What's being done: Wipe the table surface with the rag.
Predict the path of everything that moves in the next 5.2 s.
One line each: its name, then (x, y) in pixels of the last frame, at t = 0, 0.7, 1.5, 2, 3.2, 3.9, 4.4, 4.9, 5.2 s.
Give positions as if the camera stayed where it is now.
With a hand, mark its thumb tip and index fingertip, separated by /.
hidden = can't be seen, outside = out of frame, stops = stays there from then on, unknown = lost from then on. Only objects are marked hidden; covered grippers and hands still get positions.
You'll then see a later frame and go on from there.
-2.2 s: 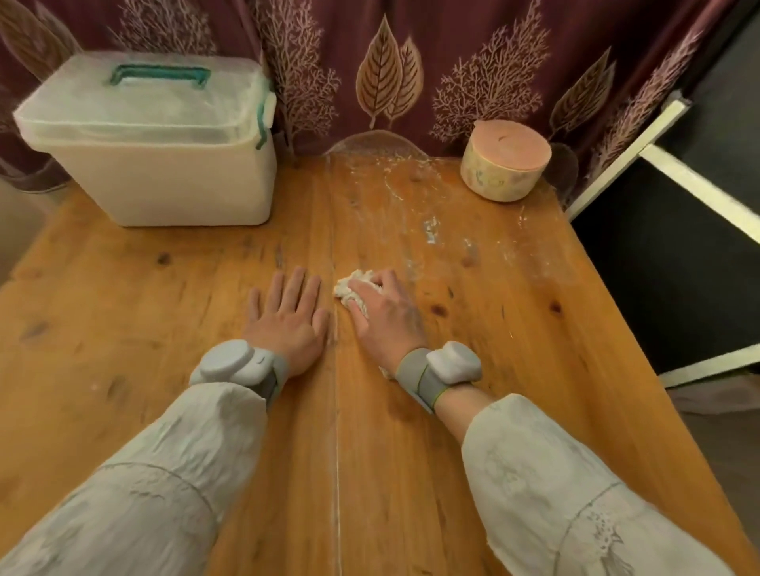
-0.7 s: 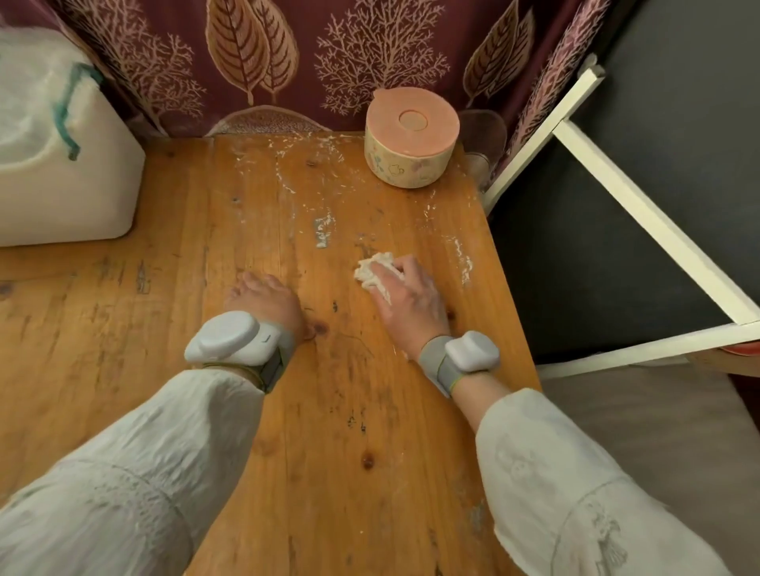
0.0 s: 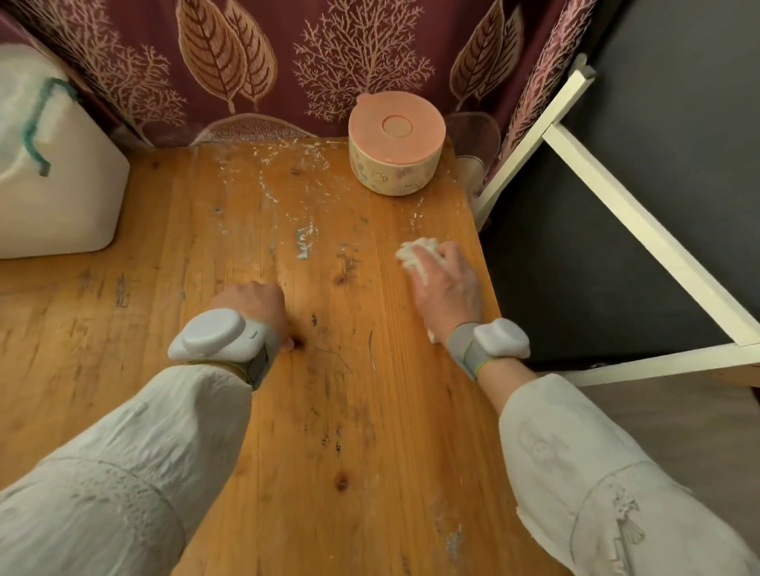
white rag: (417, 255) (268, 323) (296, 243) (322, 241) (443, 224) (480, 206) (466, 205) (307, 265) (211, 261)
left hand: (292, 339)/(261, 321) (207, 338)/(215, 301) (205, 349)/(182, 262) (202, 347)/(180, 261) (293, 338)/(256, 269) (320, 334)/(317, 253) (321, 330)/(321, 243) (283, 330)/(241, 272) (216, 331)/(169, 255)
right hand: (411, 268)/(412, 248) (273, 338)/(278, 322) (296, 254)/(302, 230) (321, 248)/(327, 226) (432, 230)/(445, 210) (471, 211)/(478, 199) (465, 209)/(476, 198) (305, 279)/(309, 266) (215, 274)/(224, 264)

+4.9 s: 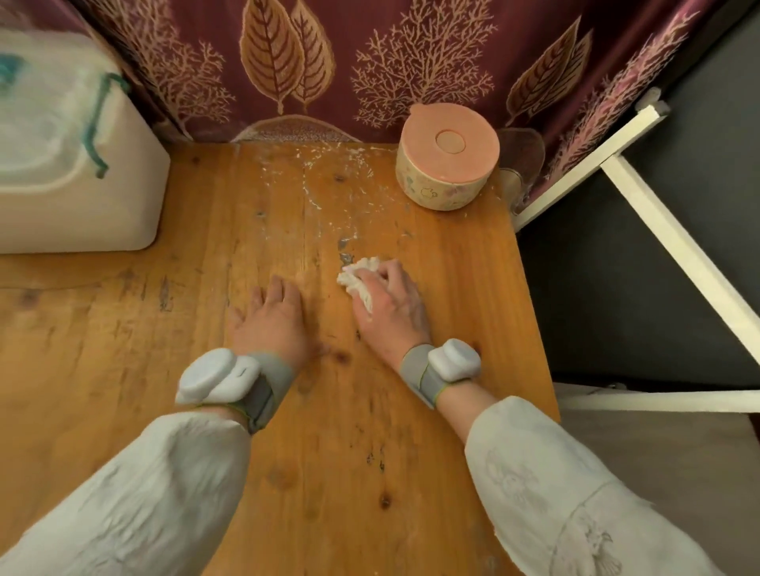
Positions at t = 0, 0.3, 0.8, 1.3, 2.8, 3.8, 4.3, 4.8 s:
white rag: (357, 279) (259, 268) (245, 215) (483, 228) (404, 234) stops
round container with pink lid: (446, 157) (446, 157) (446, 157) (446, 157) (447, 156) (142, 79) outside (7, 77)
left hand: (328, 342)/(286, 279) (260, 338)/(213, 257) (262, 337)/(220, 243) (286, 318)/(266, 241) (338, 293)/(276, 235) (153, 355)/(136, 325) (123, 363)/(111, 313) (230, 354)/(184, 353)
right hand: (354, 293)/(355, 278) (264, 283)/(269, 270) (248, 229)/(250, 207) (477, 238)/(490, 216) (459, 138)/(448, 177) (151, 50)/(199, 103) outside/(76, 84) (58, 42)/(121, 105)

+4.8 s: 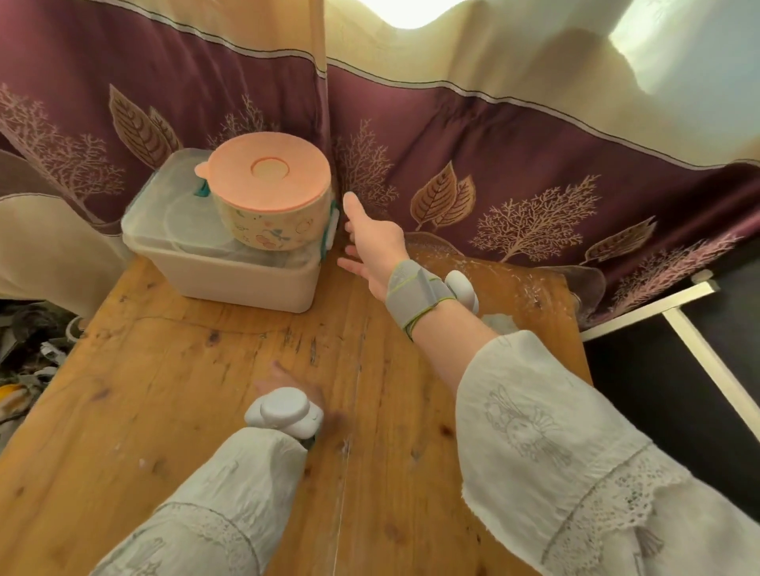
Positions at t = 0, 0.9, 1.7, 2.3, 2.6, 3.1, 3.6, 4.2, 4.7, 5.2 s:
white rag: (499, 323) (417, 315) (560, 309) (548, 315) (585, 313) (419, 327) (393, 267) (474, 273) (567, 284) (408, 265)
left hand: (332, 410)/(286, 401) (374, 361)/(349, 296) (405, 372)/(390, 294) (405, 365)/(381, 302) (411, 372)/(387, 296) (385, 353)/(357, 288) (372, 315)/(350, 279) (381, 304)/(380, 273) (377, 303)/(376, 279) (382, 340)/(357, 276)
right hand: (339, 195)/(343, 225) (408, 332)/(409, 320) (570, 318)/(570, 298) (543, 320)/(546, 300) (587, 320)/(598, 301) (417, 343)/(411, 326) (400, 279)/(385, 261) (489, 288)/(469, 267) (579, 291)/(580, 282) (411, 279)/(398, 270)

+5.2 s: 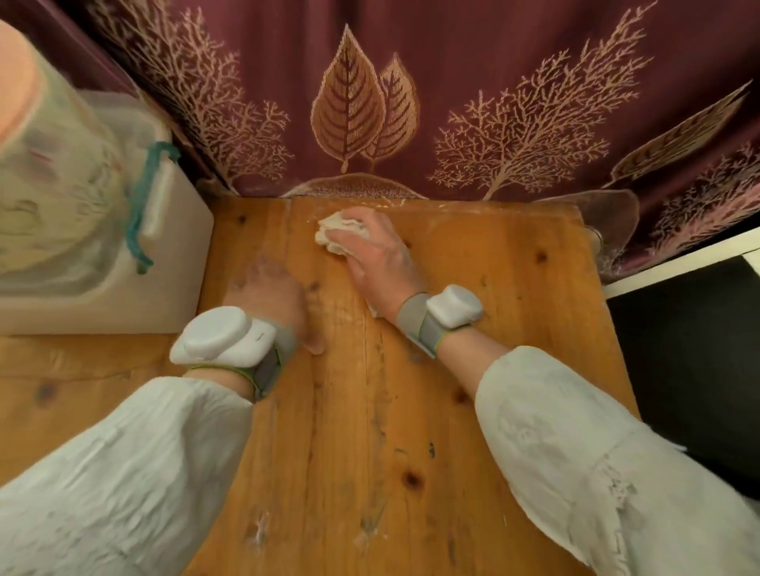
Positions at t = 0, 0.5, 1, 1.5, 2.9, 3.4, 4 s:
white rag: (338, 233) (346, 206) (521, 211) (510, 208) (416, 409) (517, 488) outside
left hand: (318, 350)/(272, 257) (322, 342)/(280, 259) (321, 336)/(269, 253) (317, 304)/(305, 237) (311, 355)/(334, 321) (345, 447)/(365, 404) (385, 541)/(386, 490)
right hand: (351, 252)/(331, 240) (380, 228)/(356, 217) (528, 213)/(523, 185) (521, 227)/(501, 213) (414, 432)/(386, 411) (507, 502)/(458, 452) outside

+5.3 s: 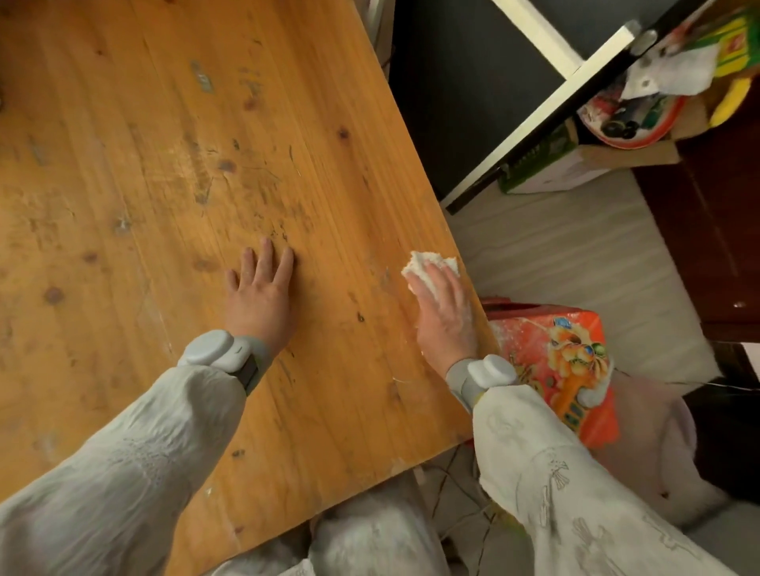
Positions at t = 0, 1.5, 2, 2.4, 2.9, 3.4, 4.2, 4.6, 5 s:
white rag: (430, 270) (198, 211) (195, 197) (195, 197) (195, 197) (195, 197) (195, 197) (195, 197) (147, 158)
left hand: (280, 289)/(284, 245) (139, 253)/(133, 207) outside outside outside (47, 61)/(68, 49) (78, 112)/(72, 100) (81, 138)/(75, 105) (52, 179)/(39, 120)
right hand: (428, 305)/(406, 276) (145, 187)/(148, 161) outside outside outside outside outside (149, 107)/(173, 122) (136, 145)/(132, 117)

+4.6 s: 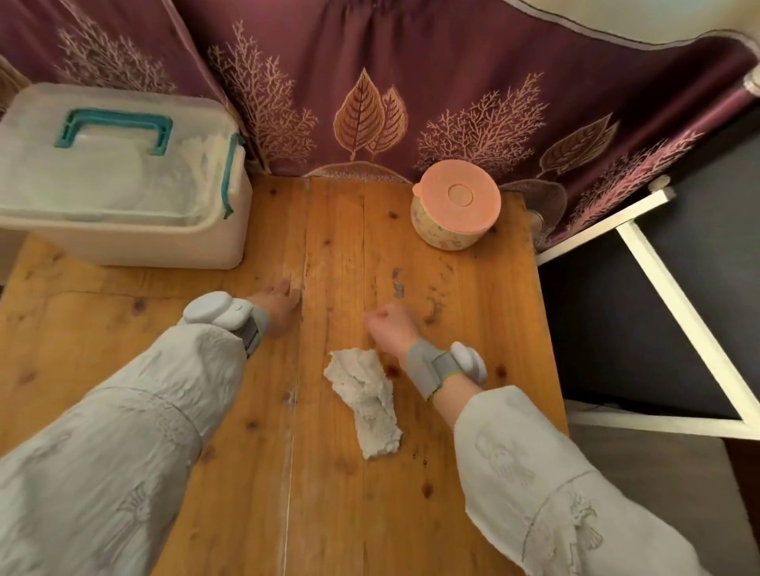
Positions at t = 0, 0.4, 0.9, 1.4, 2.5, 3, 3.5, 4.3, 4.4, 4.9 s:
white rag: (366, 400) (341, 354) (288, 180) (284, 246) (289, 446) (290, 454) (282, 543) outside outside outside
left hand: (293, 313)/(295, 277) (252, 335)/(262, 279) (249, 292)/(251, 296) (249, 293)/(247, 296) (230, 365)/(239, 338) (206, 446)/(230, 407) (200, 543)/(220, 490) outside/(221, 570) outside outside
right hand: (361, 314)/(367, 319) (332, 331)/(336, 303) (304, 183)/(300, 176) (298, 244)/(297, 246) (267, 424)/(270, 404) (277, 419)/(286, 397) (264, 485)/(266, 457) outside outside outside

